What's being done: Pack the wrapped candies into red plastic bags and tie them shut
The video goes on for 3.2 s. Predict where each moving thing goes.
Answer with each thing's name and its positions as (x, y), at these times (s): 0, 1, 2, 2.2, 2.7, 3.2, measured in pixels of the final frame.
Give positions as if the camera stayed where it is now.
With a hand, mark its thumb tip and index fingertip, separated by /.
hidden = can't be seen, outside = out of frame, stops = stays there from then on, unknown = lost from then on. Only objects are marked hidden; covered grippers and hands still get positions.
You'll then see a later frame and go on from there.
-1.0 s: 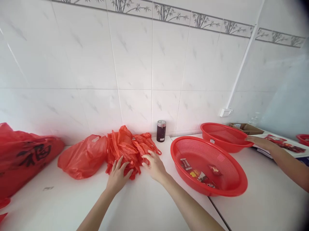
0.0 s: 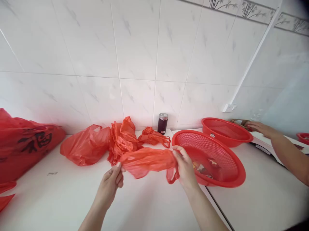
red plastic bag: (147, 160) (148, 181) (142, 186) (137, 200) (141, 204) (150, 208)
left hand: (121, 163)/(121, 172) (99, 196)/(99, 193) (126, 202)/(130, 178) (110, 202)/(111, 178) (124, 196)/(121, 175) (127, 205)/(135, 195)
right hand: (174, 150)/(172, 148) (173, 169)/(168, 166) (166, 183)/(163, 182) (173, 196)/(171, 197) (159, 209)/(150, 203) (159, 206)/(157, 198)

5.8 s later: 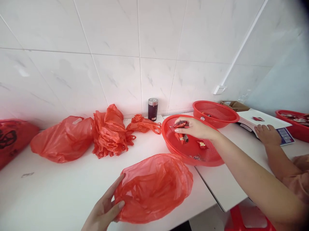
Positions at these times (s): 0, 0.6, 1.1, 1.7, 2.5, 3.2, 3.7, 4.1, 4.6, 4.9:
red plastic bag: (154, 188) (149, 195) (150, 193) (150, 191) (149, 192) (134, 192) (129, 189) (111, 202) (100, 200) (118, 182)
handful of wrapped candies: (182, 130) (152, 180) (152, 186) (152, 186) (152, 186) hidden hidden hidden hidden hidden
few red wrapped candies: (202, 146) (202, 146) (197, 155) (192, 144) (145, 179) hidden hidden hidden hidden hidden
left hand: (125, 196)/(125, 175) (125, 209)/(127, 176) (118, 202)/(113, 178) (114, 204)/(109, 185) (115, 208)/(111, 205) (58, 177)/(55, 170) (68, 159)/(85, 165) (129, 163)/(132, 155) (110, 157)/(112, 173) (115, 174)/(120, 175)
right hand: (175, 132)/(173, 130) (158, 179)/(153, 172) (192, 152)/(190, 141) (190, 144)/(190, 142) (165, 165)/(158, 161) (179, 129)/(173, 123) (165, 125)/(161, 121) (94, 150)/(79, 153) (107, 192)/(103, 193) (121, 152)/(114, 148)

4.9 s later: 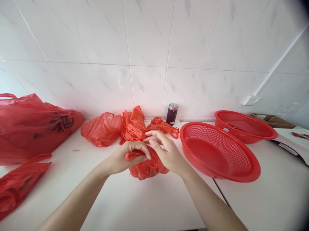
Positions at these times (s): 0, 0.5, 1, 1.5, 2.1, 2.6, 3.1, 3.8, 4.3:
red plastic bag: (146, 166) (146, 178) (141, 174) (132, 180) (140, 173) (141, 176) (146, 183) (145, 183) (146, 181)
left hand: (145, 158)/(149, 160) (140, 151)/(149, 143) (119, 178)/(122, 178) (119, 167)/(123, 173) (128, 164)/(128, 169) (129, 164)/(128, 170) (131, 170)/(131, 180) (110, 173)/(109, 172) (140, 171)/(142, 171)
right hand: (152, 141)/(147, 137) (151, 146)/(148, 149) (169, 143)/(169, 145) (143, 160)/(141, 160) (151, 152)/(152, 156) (151, 157)/(152, 160) (165, 147)/(163, 155) (165, 146)/(163, 154) (163, 148)/(165, 148)

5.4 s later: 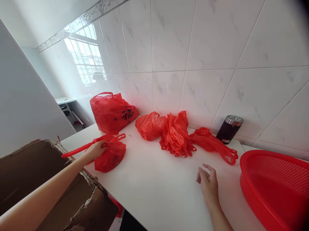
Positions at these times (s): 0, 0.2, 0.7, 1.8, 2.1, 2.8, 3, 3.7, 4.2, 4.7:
red plastic bag: (116, 158) (110, 155) (103, 151) (130, 160) (155, 201) (161, 206) (161, 206) (161, 206) (161, 206) (163, 186)
tied red plastic bag: (106, 139) (106, 139) (106, 136) (135, 140) (167, 172) (174, 173) (172, 171) (170, 172) (167, 173) (176, 171)
right hand: (199, 167)/(202, 166) (198, 167)/(201, 166) (197, 167)/(200, 166) (188, 169)/(188, 170) (186, 170)/(187, 160) (182, 152)/(178, 148) (189, 153)/(187, 150) (193, 158)/(194, 154) (181, 169)/(182, 162) (172, 179)/(165, 172)

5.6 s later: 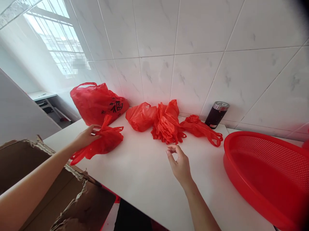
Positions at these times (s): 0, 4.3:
right hand: (169, 151)/(168, 149) outside

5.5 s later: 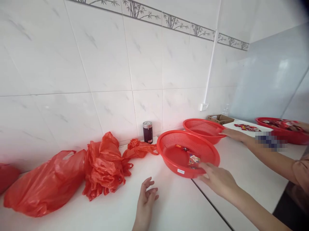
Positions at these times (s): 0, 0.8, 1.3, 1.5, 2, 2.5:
red plastic bag: (139, 149) (130, 145) (126, 186) (144, 177) (149, 213) (153, 191)
left hand: (154, 188)/(151, 179) (134, 181)/(133, 178) (129, 181)/(131, 175) (127, 182)/(131, 183) (134, 219)/(130, 215) (109, 211)/(123, 195)
right hand: (202, 175)/(198, 168) (139, 139)/(137, 137) (152, 178)/(150, 173) (183, 168)/(179, 163) (177, 183)/(173, 180) (191, 180)/(189, 179)

